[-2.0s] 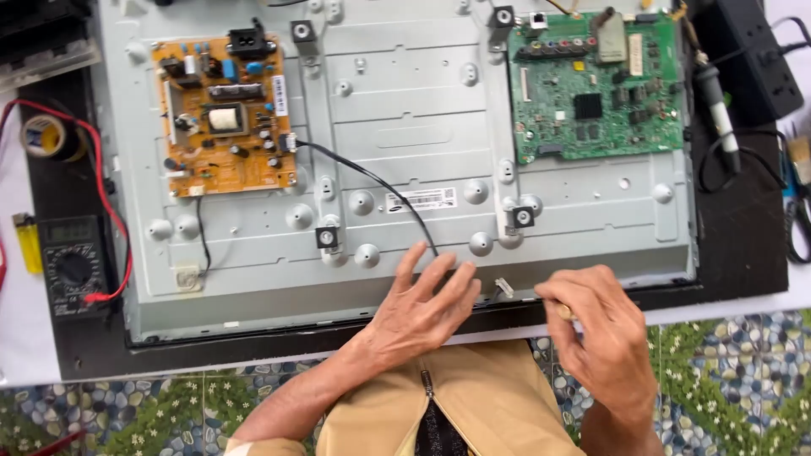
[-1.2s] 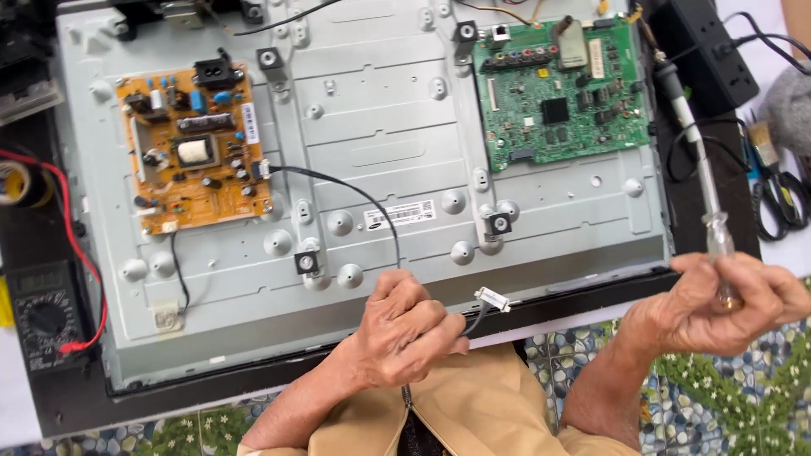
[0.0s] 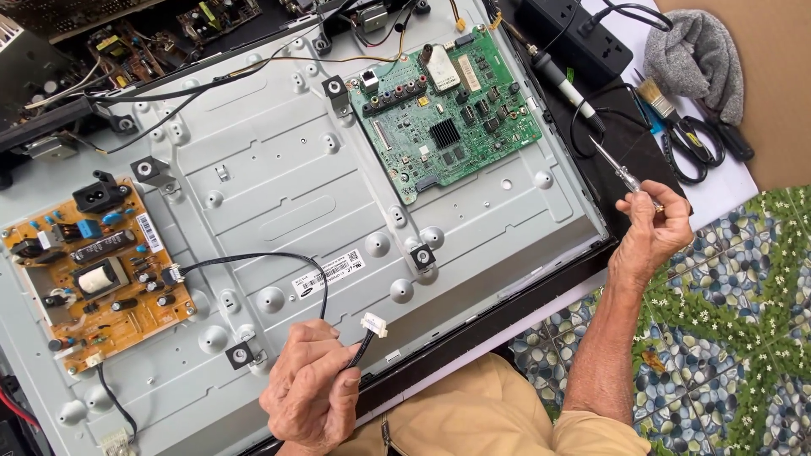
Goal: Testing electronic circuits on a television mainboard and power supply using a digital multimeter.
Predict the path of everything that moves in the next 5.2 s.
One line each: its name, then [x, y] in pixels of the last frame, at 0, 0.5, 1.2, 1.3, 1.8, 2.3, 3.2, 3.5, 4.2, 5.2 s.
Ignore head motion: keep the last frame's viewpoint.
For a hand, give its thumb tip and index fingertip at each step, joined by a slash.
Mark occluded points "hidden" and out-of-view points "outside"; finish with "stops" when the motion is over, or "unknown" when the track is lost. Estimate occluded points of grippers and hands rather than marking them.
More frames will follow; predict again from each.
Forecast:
clear-handled tester screwdriver: [626, 176] [604, 182] [562, 177] [565, 193] stops
black cable with white connectors: [323, 276] [327, 274] [314, 273] [311, 274] [322, 282] [325, 255] [328, 237] stops
left hand: [354, 370]/[353, 349] [360, 365]/[361, 345] [362, 362]/[364, 344] [361, 362]/[361, 344] [404, 330]/[394, 321] [398, 255]/[406, 251] [400, 246]/[402, 244] [398, 251]/[400, 247] [401, 253]/[399, 247] [400, 246]/[398, 244]
right hand: [641, 190]/[644, 186] [619, 198]/[620, 193] [587, 188]/[588, 176] [592, 186]/[595, 172] [406, 322]/[408, 304] [472, 204]/[464, 208] [445, 187]/[438, 175] [437, 183]/[427, 180] [439, 183]/[423, 169] [425, 192]/[417, 178]

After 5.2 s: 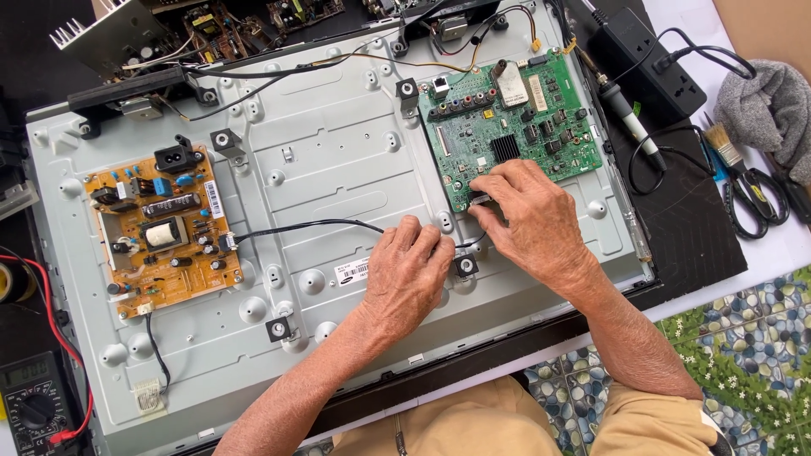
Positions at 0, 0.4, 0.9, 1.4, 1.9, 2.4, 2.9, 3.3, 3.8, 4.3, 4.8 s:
right hand: [477, 202]/[473, 187] [473, 200]/[475, 189] [477, 204]/[474, 188] [499, 171]/[500, 159] [534, 30]/[535, 25] [525, 33]/[524, 37] [520, 46]/[523, 48] stops

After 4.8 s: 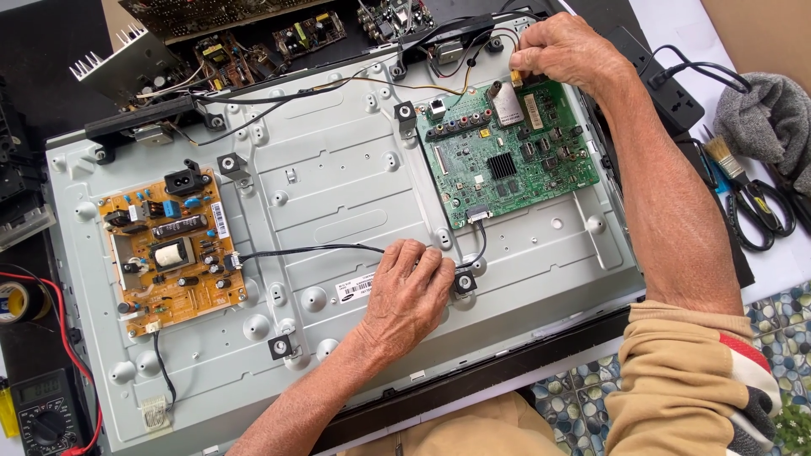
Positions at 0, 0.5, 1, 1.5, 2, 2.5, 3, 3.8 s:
right hand: [516, 61]/[517, 72] [516, 64]/[517, 74] [514, 64]/[521, 78] [509, 67]/[523, 74] [515, 65]/[529, 42] [520, 80]/[510, 73] stops

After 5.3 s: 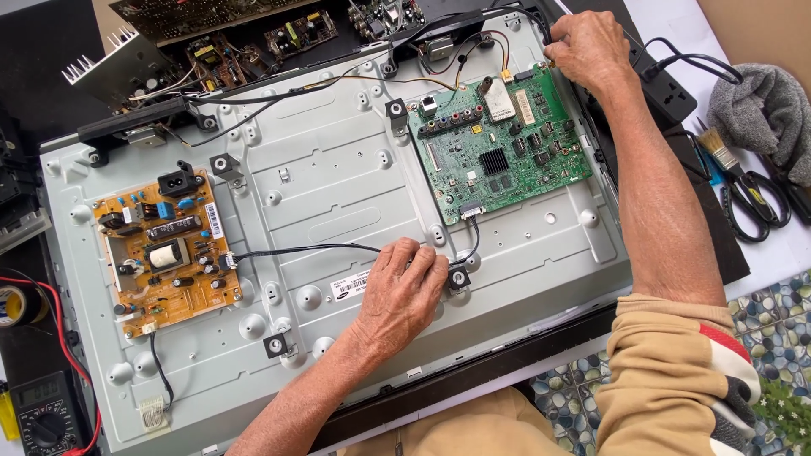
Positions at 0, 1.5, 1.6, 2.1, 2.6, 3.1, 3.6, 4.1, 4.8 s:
black cable with small dark plug: [513, 8] [480, 0] [515, 8] stops
right hand: [548, 50]/[551, 36] [528, 59]/[527, 56] [530, 60]/[526, 56] [528, 60]/[526, 55] [528, 58]/[528, 54] [527, 58]/[524, 52] [528, 59]/[529, 54] stops

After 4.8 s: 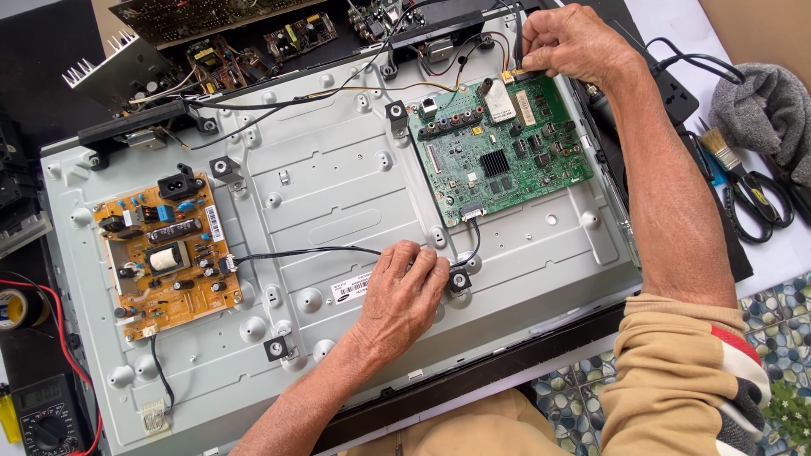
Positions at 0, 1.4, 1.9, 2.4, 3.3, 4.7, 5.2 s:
black cable with small dark plug: [516, 11] [500, 17] [499, 17] [499, 17] [498, 19] [479, 74] [479, 74]
right hand: [527, 63]/[527, 60] [529, 74]/[518, 69] [529, 77]/[517, 69] [533, 70]/[515, 66] [526, 76]/[517, 67] [587, 232]/[592, 228] [582, 300]/[589, 278]

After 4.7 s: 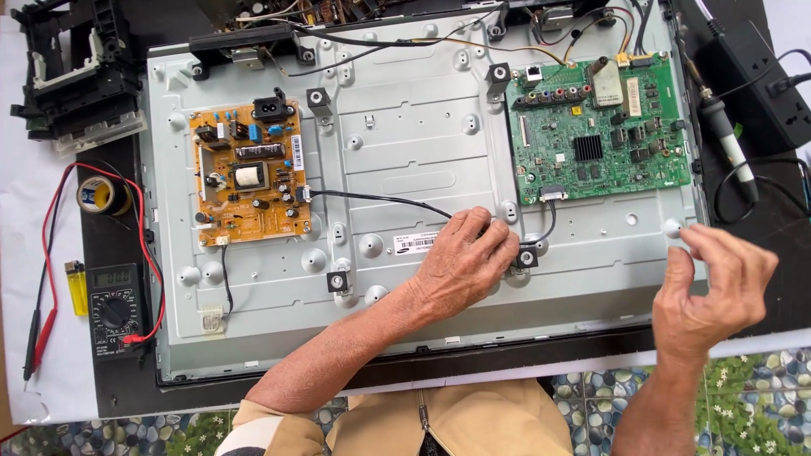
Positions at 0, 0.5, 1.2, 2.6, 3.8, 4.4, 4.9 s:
left hand: [504, 237]/[508, 234] [503, 237]/[520, 228] [506, 244]/[527, 232] [528, 261]/[534, 258] [488, 438]/[495, 427] [430, 383]/[440, 361] outside
right hand: [680, 236]/[685, 234] [655, 304]/[664, 285] [674, 305]/[676, 289] [653, 301]/[656, 291] [662, 299]/[661, 293] [661, 317]/[669, 304] [664, 312]/[666, 303]

